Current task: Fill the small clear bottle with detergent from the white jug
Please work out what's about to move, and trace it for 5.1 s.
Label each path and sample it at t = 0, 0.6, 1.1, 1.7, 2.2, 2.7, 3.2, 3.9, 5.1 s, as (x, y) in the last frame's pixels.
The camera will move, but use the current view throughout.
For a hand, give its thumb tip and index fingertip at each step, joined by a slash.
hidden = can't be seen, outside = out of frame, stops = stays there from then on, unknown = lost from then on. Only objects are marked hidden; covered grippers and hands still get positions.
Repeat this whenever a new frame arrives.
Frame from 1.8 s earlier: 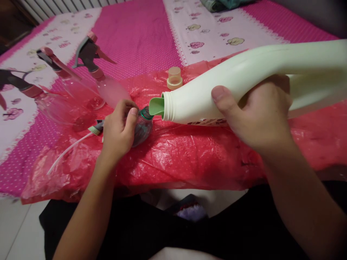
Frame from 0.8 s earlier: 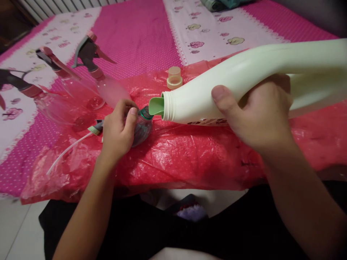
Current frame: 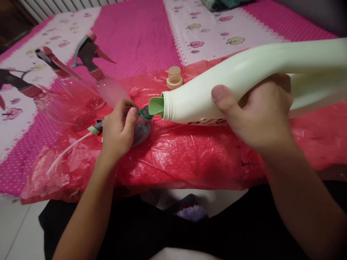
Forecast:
white detergent jug: (249, 82) (250, 82) (250, 82) (250, 82) (250, 81) (250, 82) (250, 82) (250, 82) (242, 84)
right hand: (220, 84)/(221, 77) (217, 85)/(223, 77) (218, 84)/(221, 78) (218, 84)/(223, 78) (215, 83)/(223, 78) (214, 83)/(223, 78) (217, 85)/(222, 78) (215, 83)/(223, 77) (213, 82)/(224, 70)

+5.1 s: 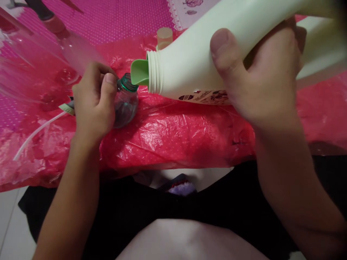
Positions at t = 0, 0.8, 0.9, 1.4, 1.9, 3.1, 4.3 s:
white detergent jug: (244, 42) (242, 35) (240, 34) (233, 39) (222, 44) (239, 49) (237, 50)
small clear bottle with green neck: (123, 104) (119, 103) (119, 103) (117, 104) hidden (114, 103) (114, 104)
left hand: (117, 75)/(120, 82) (108, 74)/(113, 79) (105, 74)/(112, 79) (104, 78)/(110, 83) unknown
right hand: (208, 32)/(223, 25) (209, 26)/(211, 40) (207, 27)/(211, 40) (197, 55)/(208, 48) (194, 56)/(207, 52) (198, 64)/(212, 66) (198, 64)/(214, 67)

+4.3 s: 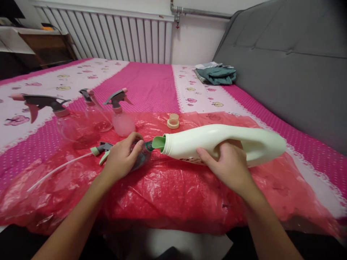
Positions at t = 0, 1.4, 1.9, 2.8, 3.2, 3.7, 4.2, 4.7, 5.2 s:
right hand: (197, 147)/(207, 145) (209, 157)/(209, 150) (195, 155)/(206, 142) (200, 156)/(207, 145) (197, 155)/(205, 144) (196, 155)/(206, 144) (198, 155)/(206, 146) (206, 157)/(208, 150) (206, 156)/(210, 148)

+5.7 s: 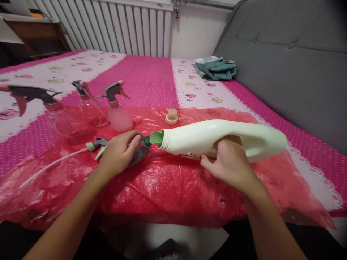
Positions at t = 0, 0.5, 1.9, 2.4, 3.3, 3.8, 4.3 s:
right hand: (204, 153)/(208, 147) (202, 151)/(206, 142) (203, 151)/(209, 146) (206, 152)/(210, 147) (202, 151)/(208, 145) (207, 152)/(213, 148) (212, 152)/(218, 152)

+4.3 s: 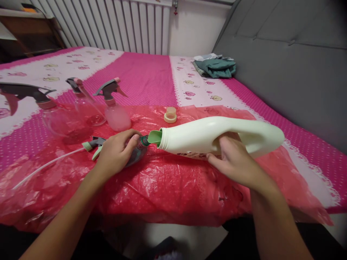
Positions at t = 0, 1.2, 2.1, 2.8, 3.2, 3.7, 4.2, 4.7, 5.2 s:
right hand: (210, 151)/(217, 151) (214, 154)/(217, 154) (222, 154)/(221, 153) (214, 153)/(216, 149) (217, 154)/(219, 152) (214, 153)/(218, 153) (213, 154)/(214, 150) (213, 153)/(215, 151) (216, 154)/(219, 152)

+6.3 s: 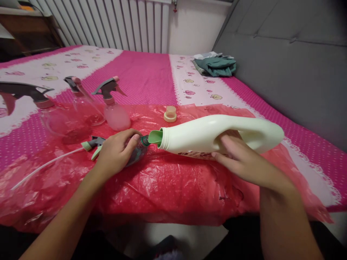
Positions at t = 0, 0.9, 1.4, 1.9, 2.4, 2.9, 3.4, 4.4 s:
right hand: (215, 153)/(216, 150) (197, 150)/(206, 135) (189, 149)/(205, 130) (193, 149)/(203, 132) (195, 148)/(203, 132) (194, 147)/(204, 131) (197, 148)/(204, 133) (194, 147)/(205, 131)

